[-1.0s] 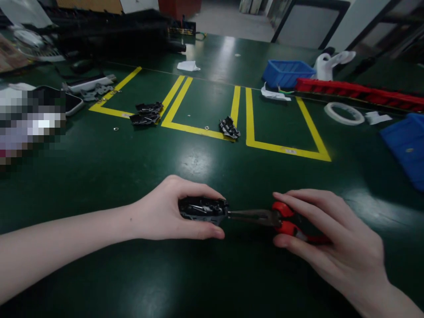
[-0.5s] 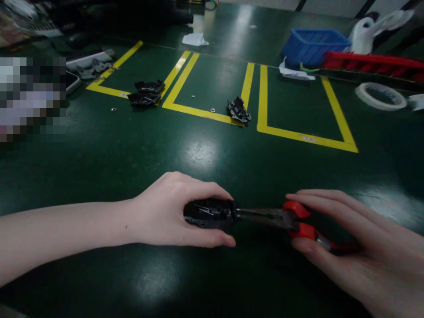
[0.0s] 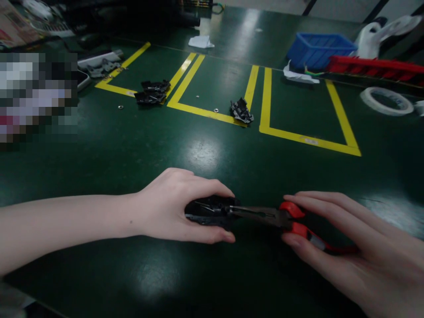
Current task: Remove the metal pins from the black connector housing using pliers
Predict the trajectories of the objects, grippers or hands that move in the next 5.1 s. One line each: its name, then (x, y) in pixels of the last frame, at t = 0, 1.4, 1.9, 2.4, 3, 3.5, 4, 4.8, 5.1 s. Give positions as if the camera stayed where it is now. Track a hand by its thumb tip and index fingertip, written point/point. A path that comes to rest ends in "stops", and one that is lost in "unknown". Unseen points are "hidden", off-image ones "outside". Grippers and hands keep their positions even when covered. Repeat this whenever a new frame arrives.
black connector housing: (210, 211) (217, 205) (212, 207) (210, 209) (209, 207) (208, 211) (208, 210) (209, 210) (211, 212)
red-handled needle-nose pliers: (289, 220) hidden (287, 210) (286, 218) (286, 217) (281, 222) (281, 225) stops
left hand: (233, 238)/(233, 203) (226, 237)/(228, 199) (228, 240)/(227, 201) (227, 239)/(226, 200) (225, 236)/(224, 199) (226, 241)/(224, 202) (226, 241)/(224, 207) (227, 245)/(222, 209) (226, 240)/(224, 203)

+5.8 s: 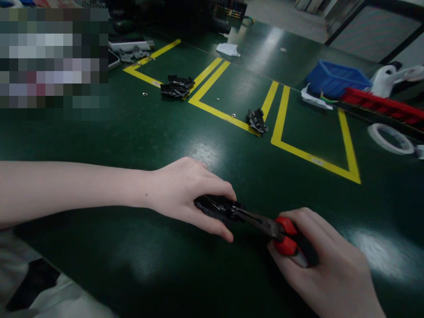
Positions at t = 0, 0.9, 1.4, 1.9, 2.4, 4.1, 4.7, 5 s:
black connector housing: (215, 208) (214, 208) (214, 209) (216, 196) (210, 213) (202, 208) hidden (118, 225)
red-handled needle-nose pliers: (283, 234) (281, 236) (282, 237) (288, 214) (279, 210) (270, 244) (263, 225) (272, 230)
left hand: (228, 241)/(229, 207) (224, 246)/(230, 215) (221, 247)/(230, 216) (229, 230)/(232, 202) (219, 245)/(234, 214) (204, 244)/(234, 218) unknown
right hand: (275, 237)/(276, 227) (274, 238)/(273, 229) (273, 238)/(274, 230) (278, 221)/(282, 198) (268, 216)/(277, 194) unknown

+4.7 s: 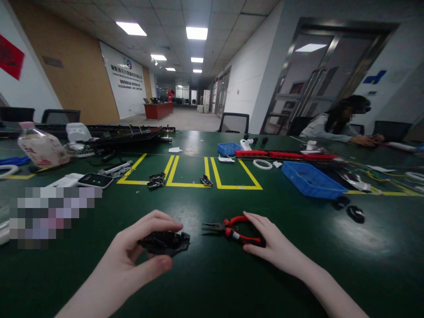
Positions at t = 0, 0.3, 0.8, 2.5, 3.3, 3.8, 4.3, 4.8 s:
black connector housing: (166, 242) (175, 240) (163, 249) (166, 272) (171, 275) (169, 276) (170, 278) (170, 273)
red-handled needle-nose pliers: (231, 231) (229, 227) (222, 216) (213, 235) (220, 243) (219, 241) (216, 240) (214, 239)
left hand: (173, 253)/(179, 230) (179, 242)/(185, 224) (170, 251)/(170, 227) (183, 270)/(179, 253) (184, 276)/(183, 255) (184, 274)/(182, 261) (187, 282)/(180, 266) (184, 274)/(180, 267)
right hand: (245, 245)/(243, 213) (245, 239)/(247, 203) (218, 223)/(226, 189) (229, 227)/(225, 217) (238, 240)/(236, 217) (242, 230)/(233, 220) unknown

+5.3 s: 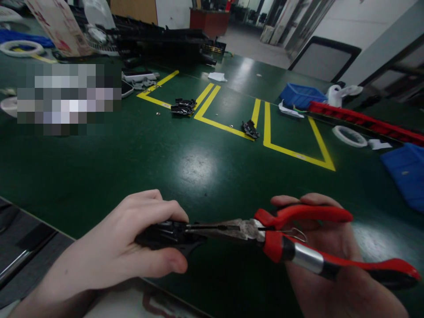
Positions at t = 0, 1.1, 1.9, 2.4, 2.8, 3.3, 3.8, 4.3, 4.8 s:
red-handled needle-nose pliers: (269, 233) (265, 224) (270, 228) (270, 225) (274, 234) (274, 233) (267, 224) (275, 233) (269, 226)
left hand: (190, 257)/(185, 230) (192, 243)/(183, 228) (193, 247)/(184, 226) (185, 235)/(186, 224) (190, 261)/(186, 223) (188, 243)/(183, 220) (189, 240)/(187, 219) (191, 265)/(183, 234) (195, 238)/(184, 226)
right hand: (347, 258)/(312, 202) (321, 221)/(290, 195) (339, 230)/(305, 199) (331, 220)/(298, 200) (353, 261)/(317, 202) (354, 254)/(319, 202) (323, 224)/(299, 200) (360, 260)/(324, 202) (331, 227)/(301, 200)

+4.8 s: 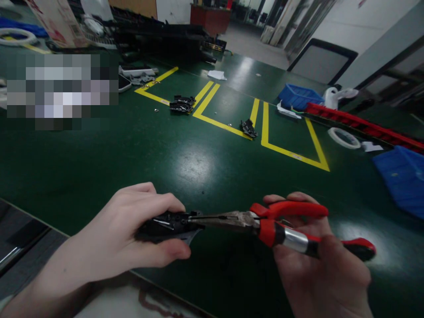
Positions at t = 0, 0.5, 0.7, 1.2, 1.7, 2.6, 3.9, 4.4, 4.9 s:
black connector housing: (169, 227) (169, 225) (167, 227) (168, 226) (168, 227) (164, 236) (168, 234) (171, 231) (171, 229)
left hand: (191, 234)/(181, 222) (188, 229)/(180, 223) (183, 231)/(180, 228) (183, 232)/(181, 220) (186, 233)/(181, 221) (183, 252)/(180, 224) (189, 254)/(183, 226) (186, 243)/(184, 223) (183, 232)/(183, 224)
right hand: (323, 223)/(296, 198) (308, 215)/(286, 198) (324, 236)/(301, 199) (318, 220)/(292, 198) (296, 211)/(275, 199) (313, 222)/(286, 195) (315, 229)/(294, 198) (322, 241)/(301, 199) (307, 223)/(290, 197)

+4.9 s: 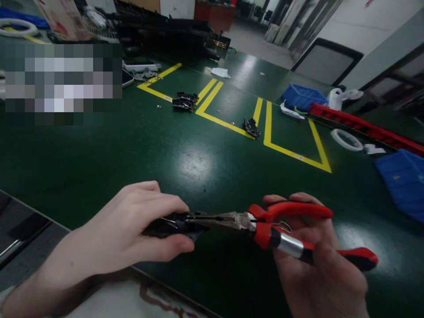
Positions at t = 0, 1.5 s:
left hand: (186, 230)/(185, 222) (191, 242)/(190, 221)
right hand: (316, 225)/(297, 198) (303, 209)/(282, 197)

